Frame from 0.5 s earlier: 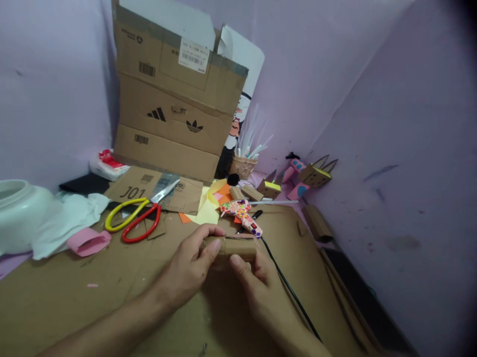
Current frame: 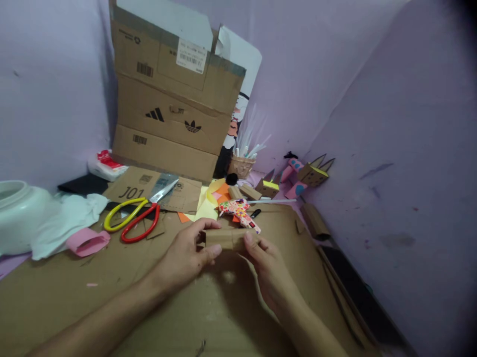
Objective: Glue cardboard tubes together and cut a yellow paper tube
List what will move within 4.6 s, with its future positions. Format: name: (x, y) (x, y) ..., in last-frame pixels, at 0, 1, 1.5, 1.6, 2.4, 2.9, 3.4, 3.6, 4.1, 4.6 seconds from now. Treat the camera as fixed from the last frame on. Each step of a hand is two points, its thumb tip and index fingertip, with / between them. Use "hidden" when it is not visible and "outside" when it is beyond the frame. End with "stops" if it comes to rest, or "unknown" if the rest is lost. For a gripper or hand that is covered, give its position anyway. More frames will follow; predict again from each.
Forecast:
left hand: (225, 246)/(219, 229) (224, 236)/(216, 233) (223, 241)/(215, 235) (224, 241)/(216, 235) (226, 243)/(218, 230) (225, 244)/(219, 235) (226, 243)/(220, 227) (223, 238)/(216, 227) (200, 213)/(186, 200) (219, 232)/(213, 223)
right hand: (244, 234)/(231, 236) (232, 249)/(227, 246) (230, 253)/(223, 251) (230, 253)/(224, 252) (238, 239)/(232, 242) (232, 244)/(226, 249) (237, 237)/(229, 251) (242, 232)/(228, 241) (237, 236)/(237, 247) (235, 235)/(239, 248)

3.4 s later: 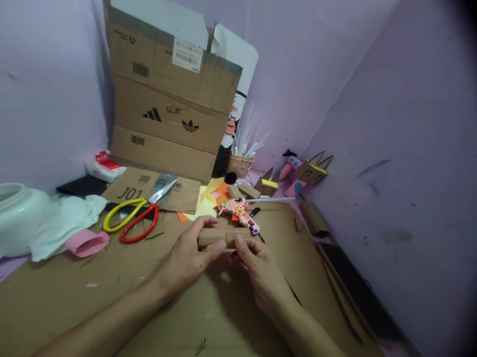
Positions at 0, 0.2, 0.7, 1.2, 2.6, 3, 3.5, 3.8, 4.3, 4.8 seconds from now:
brown cardboard tube: (224, 238) (222, 235) (224, 233) (222, 234) (213, 232) (207, 224) (215, 231) (222, 253) (218, 262) (215, 259)
left hand: (225, 241)/(219, 226) (222, 236)/(214, 226) (198, 212)/(185, 199) (218, 231)/(212, 222) (202, 221)/(208, 226) (197, 216)/(200, 216) (206, 220)/(203, 221) (218, 235)/(215, 239) (207, 229)/(206, 245) (204, 229)/(207, 247)
right hand: (235, 235)/(228, 250) (241, 230)/(227, 239) (236, 234)/(236, 245) (234, 233)/(238, 246) (255, 229)/(246, 234) (258, 225)/(262, 241) (252, 232)/(252, 211) (235, 251)/(231, 232) (222, 285)/(227, 237) (224, 265)/(219, 247)

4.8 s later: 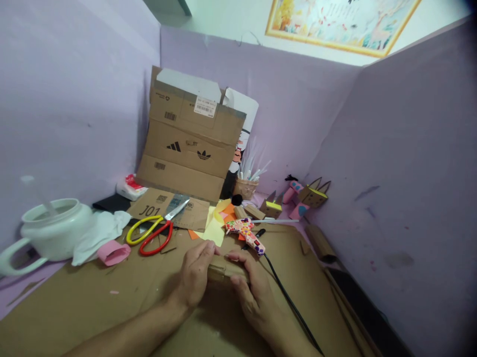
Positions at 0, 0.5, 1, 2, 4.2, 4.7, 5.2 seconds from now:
brown cardboard tube: (225, 270) (225, 267) (219, 258) (210, 243) hidden (233, 255) (225, 246)
right hand: (233, 275)/(229, 258) (236, 274)/(236, 240) (241, 263)/(240, 254) (243, 258)/(247, 265) (237, 263)/(242, 240) (248, 249)/(248, 243) (246, 253)/(242, 247)

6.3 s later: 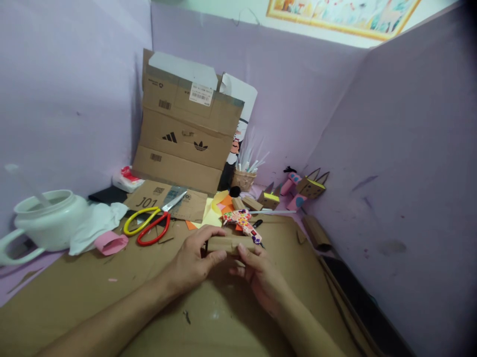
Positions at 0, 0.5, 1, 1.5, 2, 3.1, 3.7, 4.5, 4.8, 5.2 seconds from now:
brown cardboard tube: (230, 246) (230, 249) (231, 248) (234, 236) (227, 241) (227, 245) (226, 245) (227, 243) stops
left hand: (226, 251)/(227, 237) (223, 250)/(225, 239) (224, 250)/(226, 236) (216, 233)/(212, 229) (228, 247)/(225, 246) (227, 249)/(225, 251) (230, 250)/(228, 248) (227, 243)/(225, 247) (226, 246)/(222, 251) (229, 247)/(230, 243)
right hand: (237, 246)/(230, 243) (235, 248)/(227, 245) (235, 249)/(227, 241) (244, 236)/(241, 236) (233, 246)/(227, 240) (228, 247)/(225, 245) (228, 247)/(223, 243) (237, 240)/(227, 239) (235, 246)/(228, 240) (238, 244)/(230, 241)

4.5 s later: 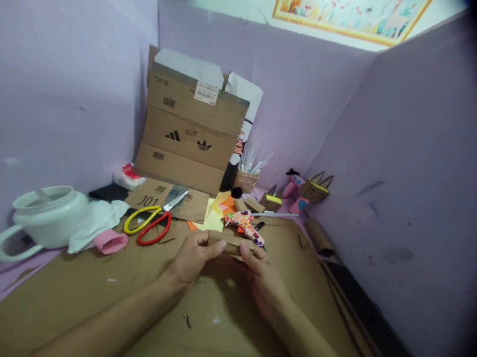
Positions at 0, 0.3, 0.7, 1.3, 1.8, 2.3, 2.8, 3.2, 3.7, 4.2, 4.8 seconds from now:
left hand: (230, 244)/(228, 249) (229, 247)/(225, 252) (233, 249)/(234, 244) (231, 250)/(231, 246) (230, 248)/(229, 243) (229, 243)/(227, 251) (230, 247)/(228, 248) (227, 236)/(229, 243) (228, 239)/(230, 246) (234, 247)/(234, 243) (236, 251)/(233, 259)
right hand: (241, 242)/(230, 240) (238, 248)/(231, 242) (241, 246)/(233, 243) (240, 248)/(234, 238) (236, 251)/(230, 246) (240, 248)/(233, 238) (238, 249)/(234, 236) (238, 247)/(228, 243) (238, 248)/(231, 243) (242, 245)/(234, 242) (238, 251)/(236, 241)

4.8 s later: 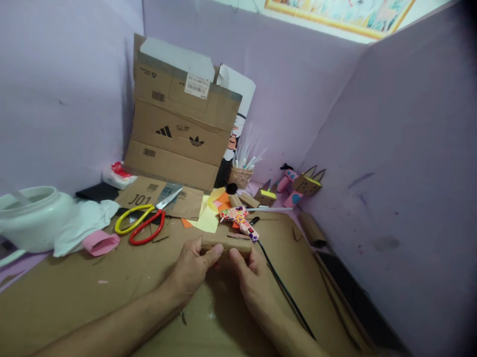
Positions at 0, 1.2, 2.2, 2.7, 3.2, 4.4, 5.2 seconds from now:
left hand: (230, 248)/(227, 255) (226, 247)/(227, 244) (221, 239)/(225, 231) unknown
right hand: (231, 247)/(230, 238) (232, 250)/(229, 241) (240, 240)/(231, 239) (235, 244)/(227, 246) (232, 247)/(224, 243) unknown

